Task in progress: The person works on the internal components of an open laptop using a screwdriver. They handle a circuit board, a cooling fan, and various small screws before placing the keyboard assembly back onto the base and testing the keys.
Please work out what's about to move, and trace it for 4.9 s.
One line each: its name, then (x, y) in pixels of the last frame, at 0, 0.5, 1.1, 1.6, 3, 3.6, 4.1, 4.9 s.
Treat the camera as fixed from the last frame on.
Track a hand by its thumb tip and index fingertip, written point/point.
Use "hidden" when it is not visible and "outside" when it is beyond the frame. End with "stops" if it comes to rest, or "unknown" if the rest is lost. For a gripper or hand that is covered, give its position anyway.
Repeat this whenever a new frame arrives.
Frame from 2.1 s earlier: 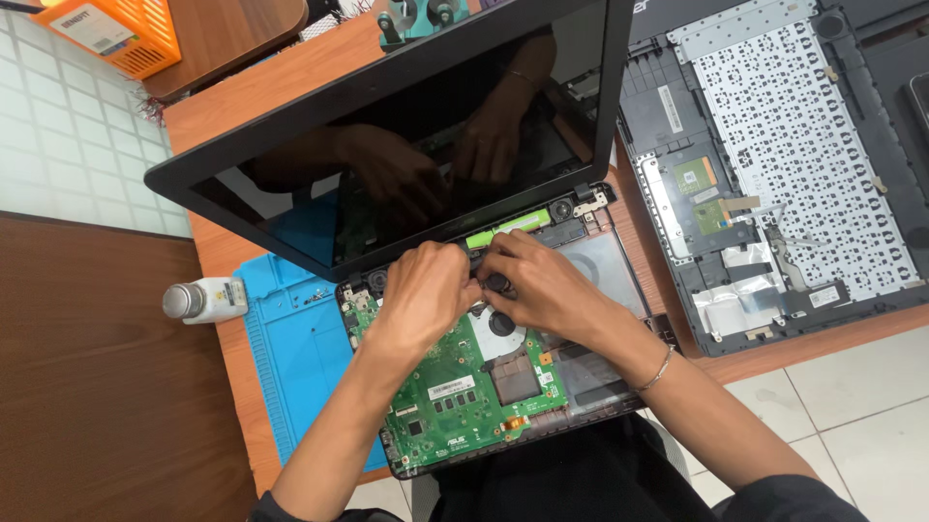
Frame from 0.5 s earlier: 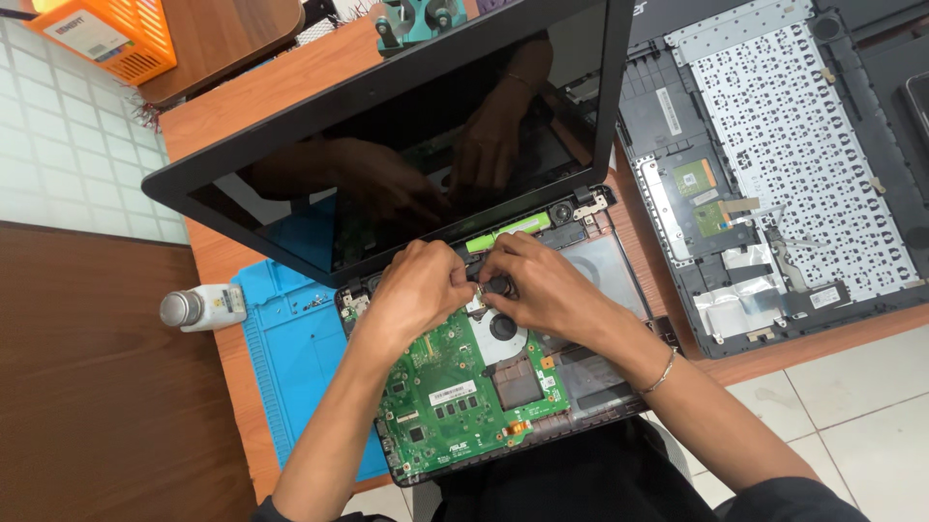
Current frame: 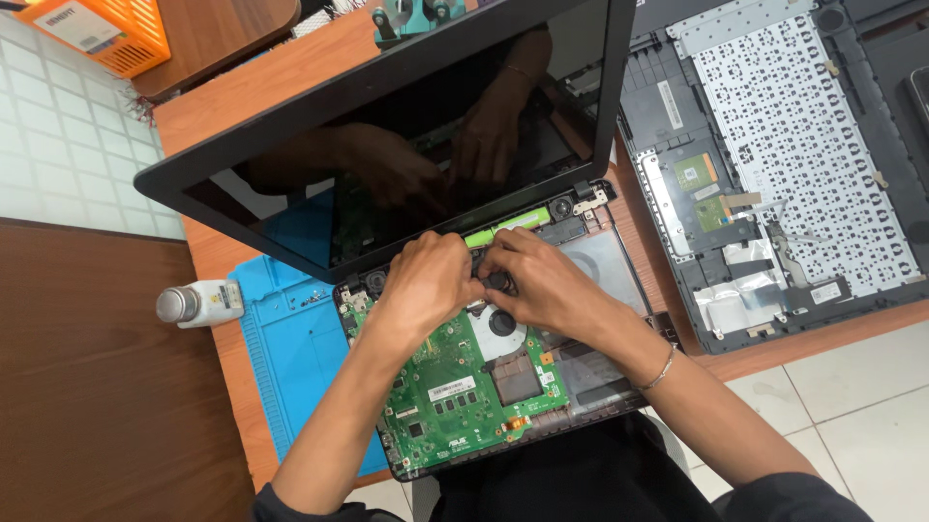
left hand: (477, 290)/(458, 279) (464, 291)/(458, 284) (464, 294)/(467, 282) (461, 297)/(470, 282) (452, 313)/(468, 279) (453, 317)/(454, 299) (442, 317)/(463, 289) (467, 292)/(467, 284)

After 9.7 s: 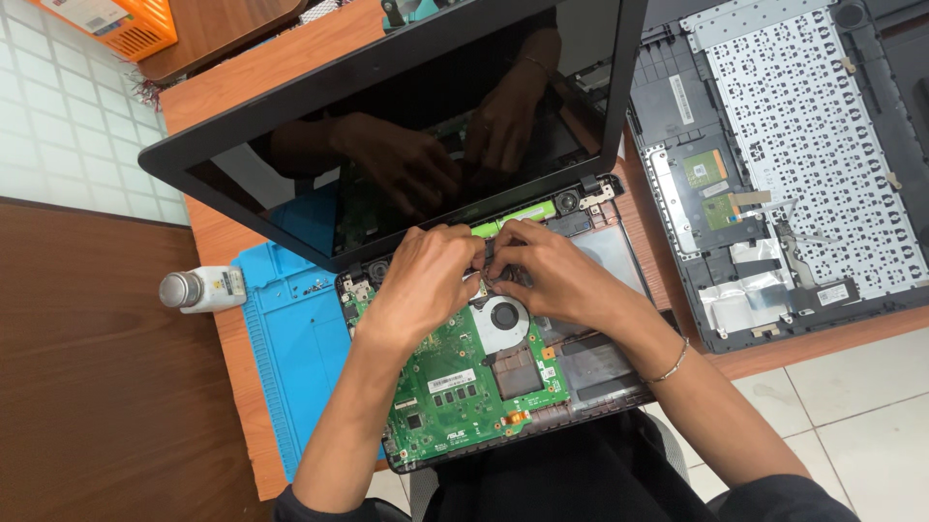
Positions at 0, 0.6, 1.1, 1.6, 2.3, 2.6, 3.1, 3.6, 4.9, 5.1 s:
left hand: (477, 280)/(474, 267) (469, 277)/(469, 269) (444, 280)/(444, 275) (467, 289)/(463, 283) (468, 286)/(469, 280) (464, 295)/(471, 280) (454, 300)/(472, 275) (460, 311)/(469, 278) (455, 304)/(462, 277) (447, 309)/(466, 277)

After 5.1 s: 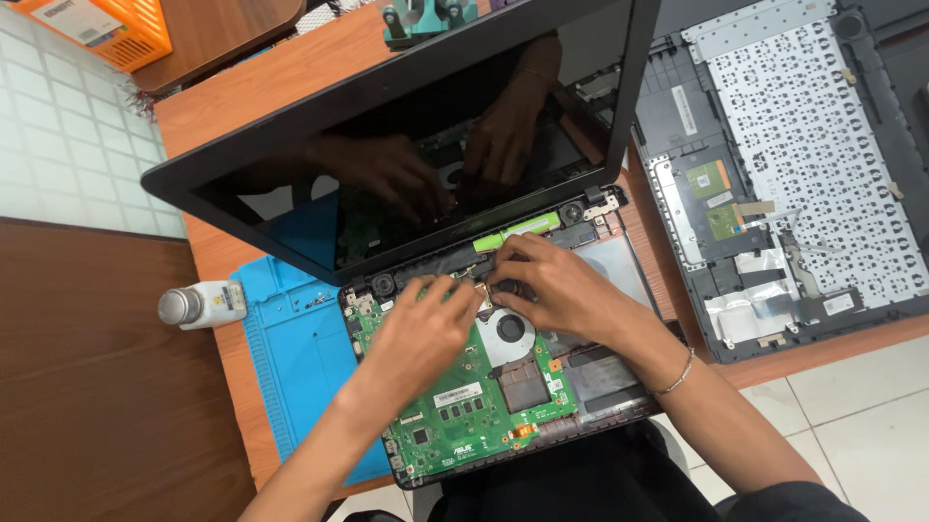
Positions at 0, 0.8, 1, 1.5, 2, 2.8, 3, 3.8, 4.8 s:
left hand: (451, 324)/(469, 291) (481, 292)/(472, 284) (483, 293)/(473, 283) (483, 293)/(472, 285) (484, 295)/(470, 290) (492, 295)/(477, 285) (477, 293)/(469, 290) (471, 290)/(472, 283) (469, 296)/(477, 286)

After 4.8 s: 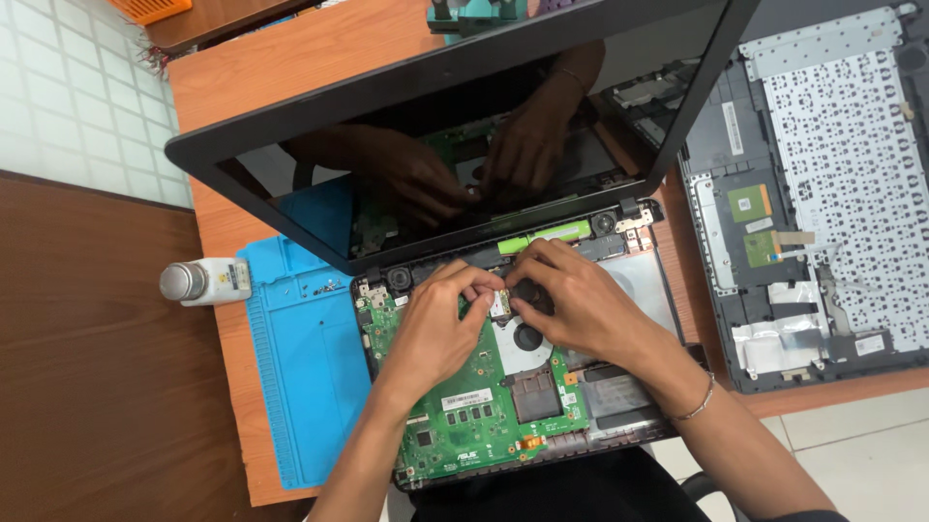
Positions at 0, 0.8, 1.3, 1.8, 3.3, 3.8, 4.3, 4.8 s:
left hand: (488, 297)/(496, 286) (487, 306)/(500, 291) (491, 311)/(503, 293) (495, 308)/(502, 295) (489, 324)/(492, 311) (477, 322)/(500, 289) (502, 299)/(502, 291) (501, 299)/(499, 292)

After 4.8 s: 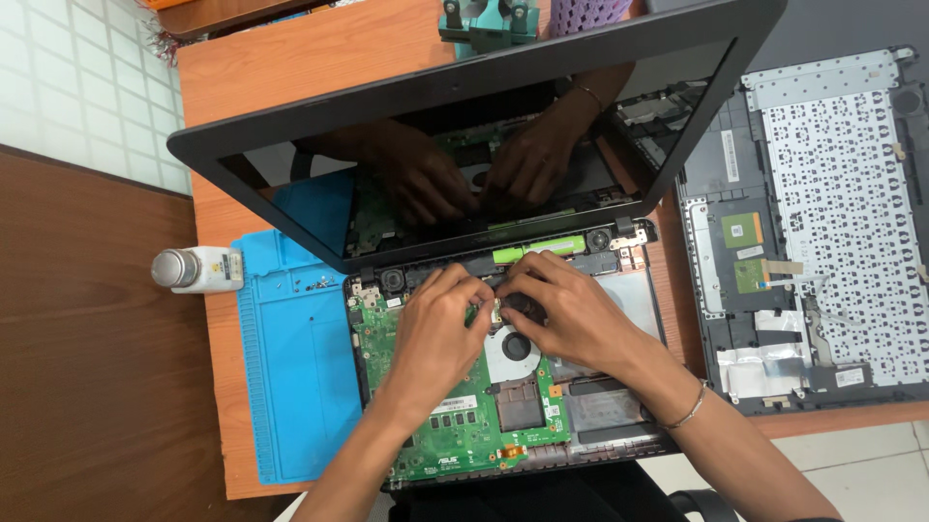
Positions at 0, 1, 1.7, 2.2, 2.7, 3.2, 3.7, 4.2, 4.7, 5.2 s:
left hand: (489, 307)/(487, 299) (487, 305)/(492, 297) (482, 314)/(496, 294) (469, 331)/(494, 296) (469, 324)/(492, 298) (471, 323)/(492, 298) (474, 330)/(488, 303) (476, 329)/(489, 304) (478, 331)/(482, 319) (473, 329)/(485, 305)

